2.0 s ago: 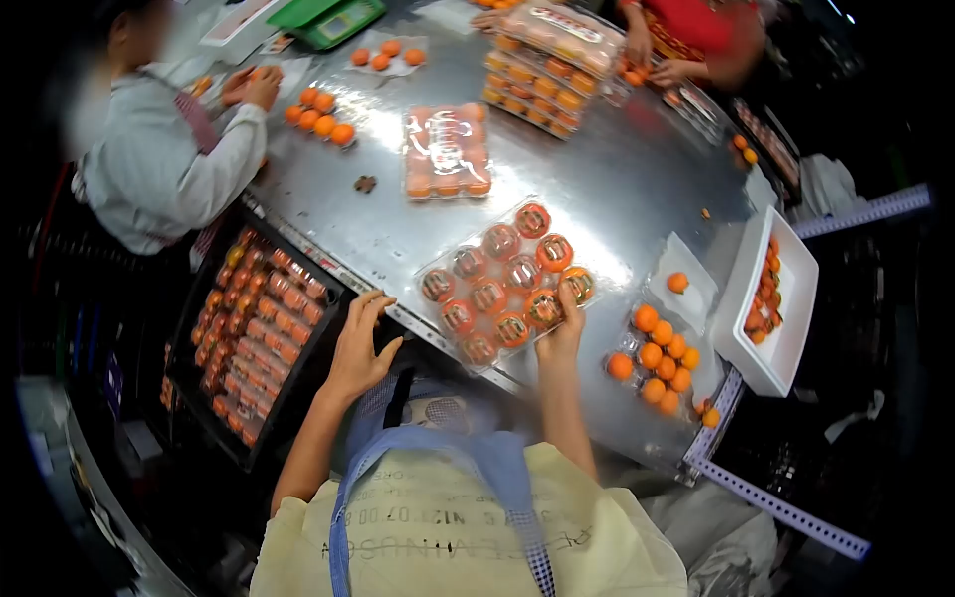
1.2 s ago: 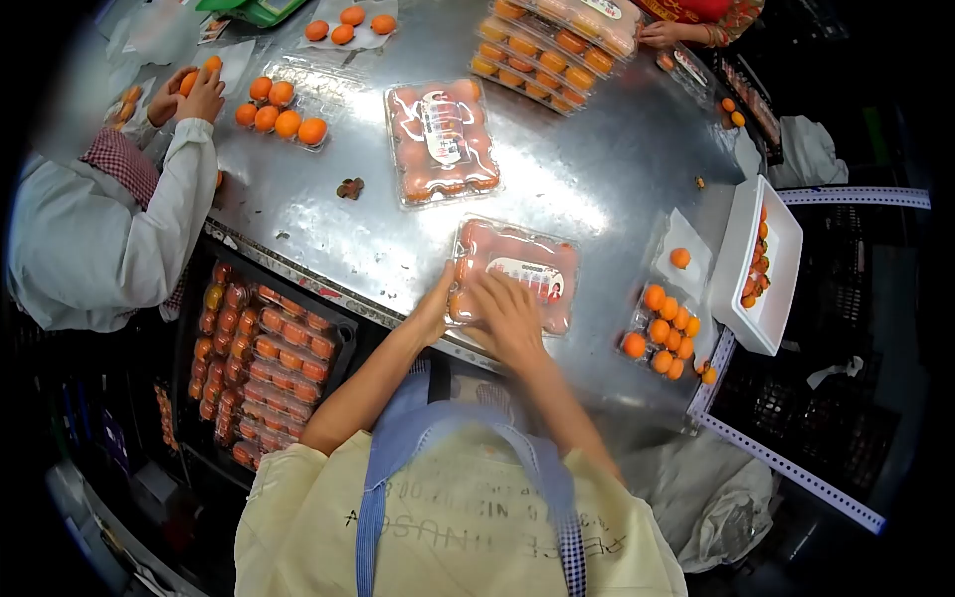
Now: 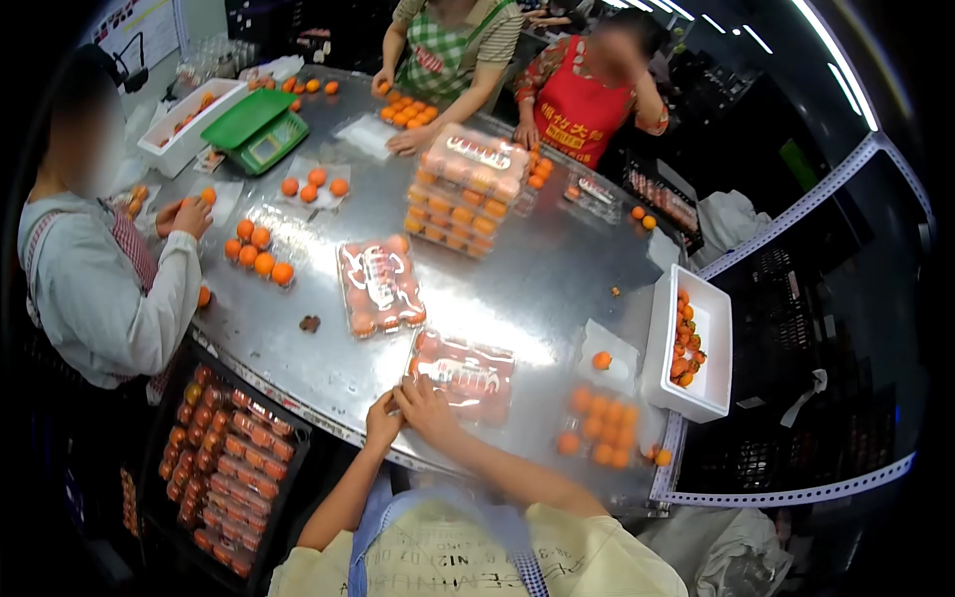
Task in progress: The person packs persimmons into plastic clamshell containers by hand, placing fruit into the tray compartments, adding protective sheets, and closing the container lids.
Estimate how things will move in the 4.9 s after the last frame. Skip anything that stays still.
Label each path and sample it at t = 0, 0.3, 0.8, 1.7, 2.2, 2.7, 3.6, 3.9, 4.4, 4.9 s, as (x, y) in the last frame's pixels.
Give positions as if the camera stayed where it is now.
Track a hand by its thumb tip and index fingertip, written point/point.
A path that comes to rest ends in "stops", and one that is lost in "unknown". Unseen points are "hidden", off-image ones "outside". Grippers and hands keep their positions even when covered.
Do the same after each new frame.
white protective foam sheet: (464, 376) (467, 374) (467, 376) (473, 373) (472, 378) (472, 386) (487, 338) (479, 335) (463, 333) (462, 334)
left hand: (408, 410)/(401, 388) (399, 403)/(397, 397) (399, 387)/(397, 386) (443, 420)/(435, 399) (485, 399)/(483, 396) (491, 407)/(491, 405) (500, 316)/(491, 328) (488, 323)/(490, 333) (401, 317)/(401, 321) (392, 308)/(392, 310)
right hand: (411, 409)/(401, 386) (398, 400)/(398, 384) (395, 400)/(397, 384) (431, 395)/(430, 374) (514, 433)/(515, 423) (503, 434)/(504, 438) (532, 422)/(534, 421) (490, 347)/(492, 330) (478, 341)/(465, 314) (471, 343)/(452, 320)

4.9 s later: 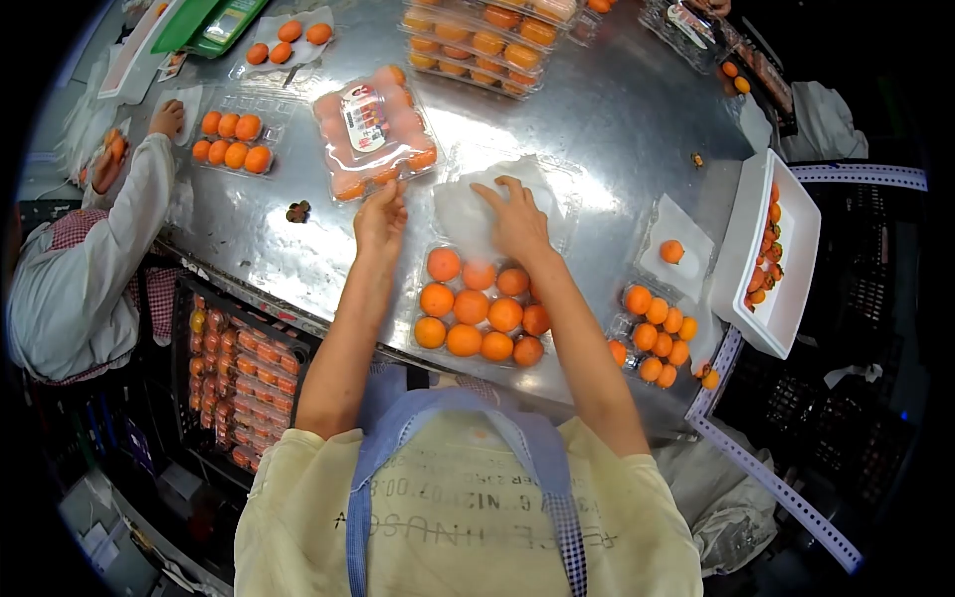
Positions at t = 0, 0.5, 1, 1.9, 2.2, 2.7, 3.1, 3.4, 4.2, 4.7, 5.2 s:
clear plastic clamshell container: (489, 269) (491, 270) (495, 274) (501, 271) (507, 271) (512, 277) (506, 276) (500, 272) (503, 276) (499, 273) (491, 269)
white protective foam sheet: (491, 209) (491, 210) (511, 200) stops
orange persimmon: (544, 289) (544, 289) (544, 289) (548, 288) (548, 290) (593, 298) hidden hidden hidden hidden hidden
orange persimmon: (512, 281) (512, 281) (512, 281) (512, 281) (512, 281) (512, 281) (512, 281) (514, 281) (651, 283) hidden hidden
left hand: (389, 182)/(393, 183) (404, 199)/(408, 200) (424, 242)/(422, 236) (491, 238)/(488, 221) (492, 243)/(501, 221) (518, 302)/(520, 286) (439, 282)/(442, 271) (431, 290)/(435, 281) (411, 285)/(410, 274) (414, 288)/(415, 279) (417, 289)/(415, 284)
right hand: (504, 221)/(477, 190) (508, 219)/(490, 190) (562, 258)/(563, 242) (544, 299)/(555, 278) (547, 297)/(559, 283) (607, 308)/(599, 279) (729, 272)/(722, 256) (521, 294)/(533, 271) (675, 291)/(661, 273) (663, 262)/(653, 249) (475, 288)/(490, 264)

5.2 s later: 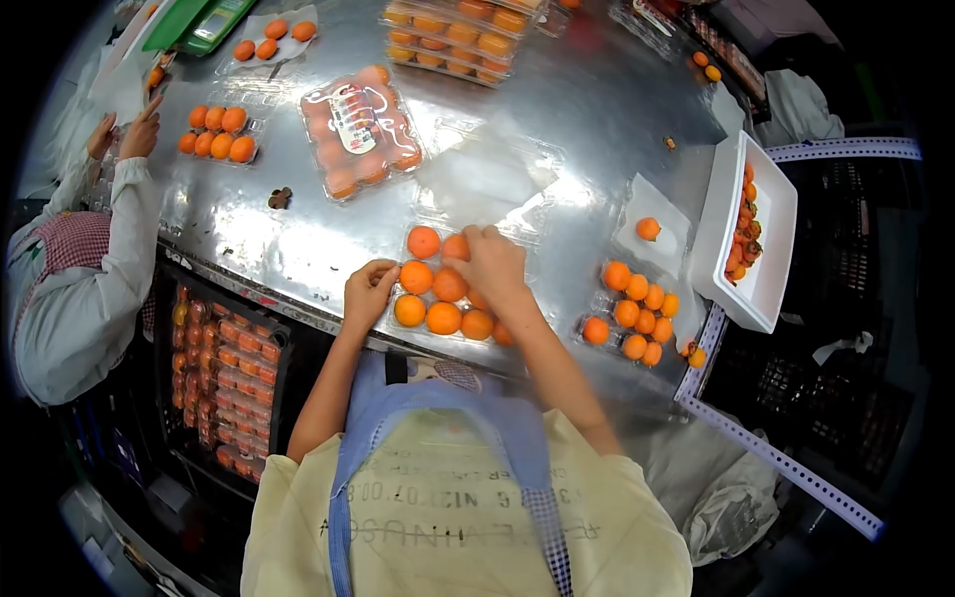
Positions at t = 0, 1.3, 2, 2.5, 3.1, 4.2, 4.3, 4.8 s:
orange persimmon: (457, 248) hidden (456, 247) (526, 298) (548, 302) hidden hidden hidden
orange persimmon: (424, 242) (424, 242) (432, 240) (517, 271) (550, 268) hidden hidden hidden
right hand: (454, 263)/(467, 239) (475, 258)/(465, 258) (430, 255)/(437, 227) (520, 287)/(528, 243) (578, 269)/(546, 257) (666, 267)/(669, 255) (616, 274)/(616, 262) (514, 316)/(522, 286)

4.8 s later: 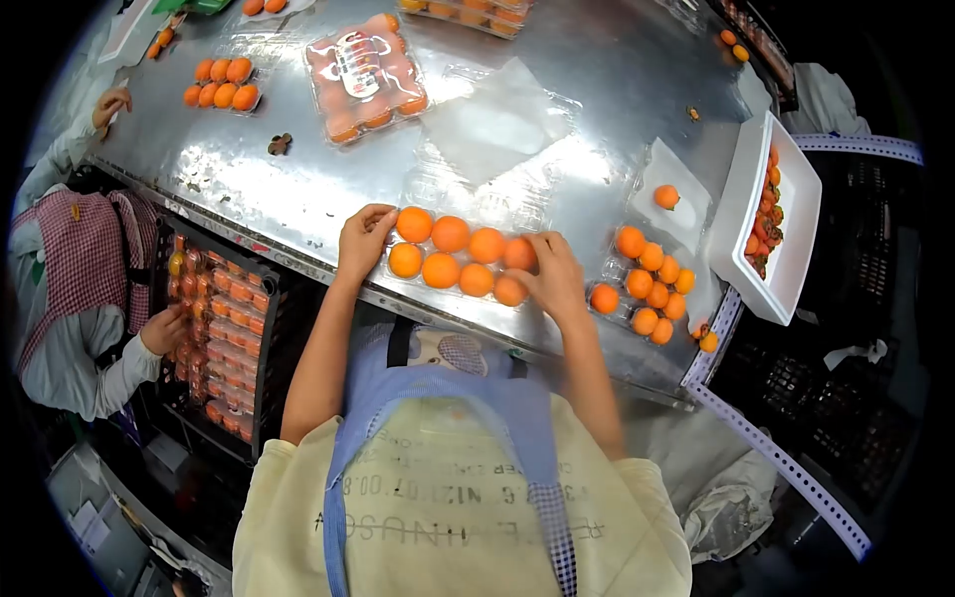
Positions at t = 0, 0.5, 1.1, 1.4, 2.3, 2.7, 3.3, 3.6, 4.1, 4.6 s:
orange persimmon: (519, 254) (527, 257) hidden hidden (518, 24) (509, 38) (519, 79) (534, 133) (607, 238) (793, 244)
orange persimmon: (451, 234) (451, 234) (411, 212) (408, 207) (444, 32) (450, 44) (489, 100) (517, 173) (599, 211) (805, 244)
left hand: (394, 214)/(396, 211) (396, 218)/(393, 200) (407, 224)/(400, 181) (406, 217)/(393, 177) outside (445, 21)/(443, 10) (501, 86)/(487, 59) (453, 139)/(446, 121) (418, 178)/(418, 173) (401, 200)/(402, 196)
right hand: (516, 272)/(527, 240) (514, 269)/(537, 244) (450, 247)/(461, 210) (444, 246)/(449, 212) (555, 6)/outside (535, 22)/(505, 16) (551, 73)/(506, 59) (568, 124)/(528, 114) (590, 216)/(633, 180) (826, 247)/(817, 248)

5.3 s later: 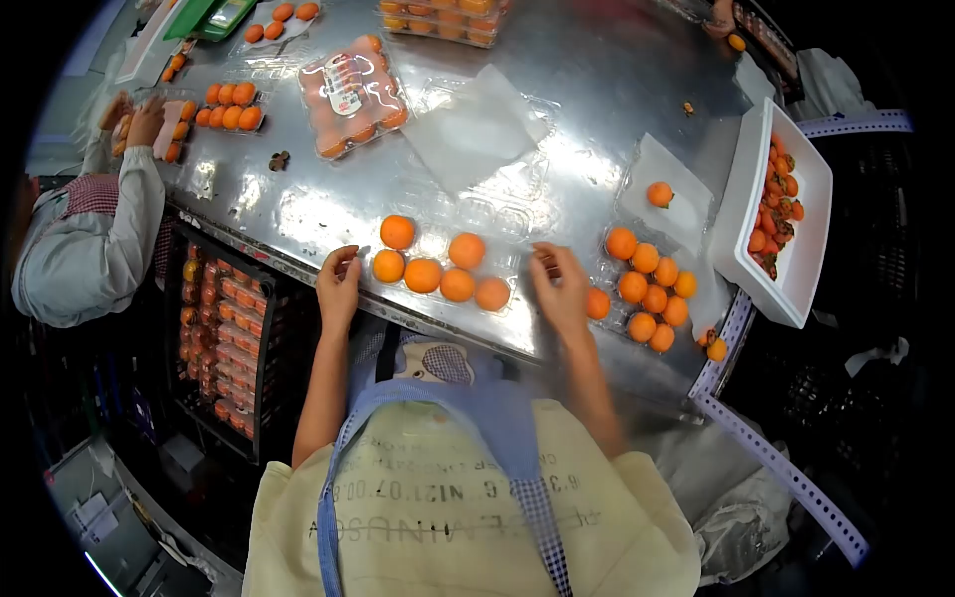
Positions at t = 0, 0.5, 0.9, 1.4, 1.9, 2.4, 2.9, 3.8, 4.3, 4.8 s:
orange persimmon: (492, 294) (492, 295) (499, 296) (404, 247) (406, 229) (453, 238) hidden hidden hidden hidden
orange persimmon: (467, 251) (467, 251) (467, 251) (467, 251) (467, 251) (467, 251) (467, 251) (453, 249) (440, 251) (767, 208)
left hand: (358, 262)/(355, 251) (371, 241)/(372, 230) (356, 229)/(354, 211) (361, 213)/(415, 228) (384, 254)/(385, 195) (410, 278)/(408, 196) (359, 216)/(360, 196) (424, 265)/(423, 217) (420, 261)/(433, 240) (396, 229)/(409, 223)
right hand: (535, 263)/(538, 248) (484, 313)/(505, 284) (488, 305)/(509, 279) (404, 276)/(425, 219) (415, 234)/(417, 216) (462, 229)/(450, 223) (699, 201)/(699, 193) (449, 244)/(459, 224) (420, 278)/(432, 221) (780, 216)/(760, 194)

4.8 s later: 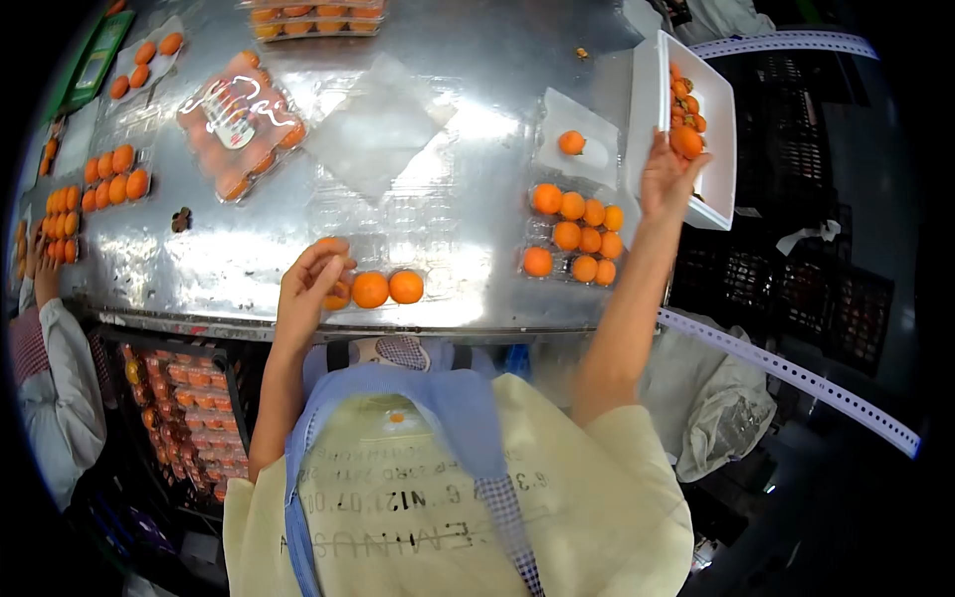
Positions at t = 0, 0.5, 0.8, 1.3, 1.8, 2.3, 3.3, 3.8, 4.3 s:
orange persimmon: (406, 287) (403, 286) (411, 286) (407, 290) (408, 290) (694, 151) hidden hidden hidden
orange persimmon: (370, 290) (370, 290) (370, 290) (370, 290) (370, 290) (370, 290) (384, 269) stops
left hand: (341, 259)/(348, 247) (330, 269)/(335, 258) (357, 279)/(362, 264) (394, 304)/(393, 274) (392, 292)/(395, 274) (353, 264)/(352, 246) (335, 280)/(329, 245) (377, 293)/(364, 249) (359, 272)/(374, 275)
right hand: (701, 150)/(678, 132) (408, 305)/(402, 273) (414, 308)/(412, 271) (403, 319)/(397, 267) (410, 303)/(403, 263) (704, 177)/(679, 150) (381, 292)/(379, 254) (388, 284)/(386, 253) (372, 301)/(376, 248)

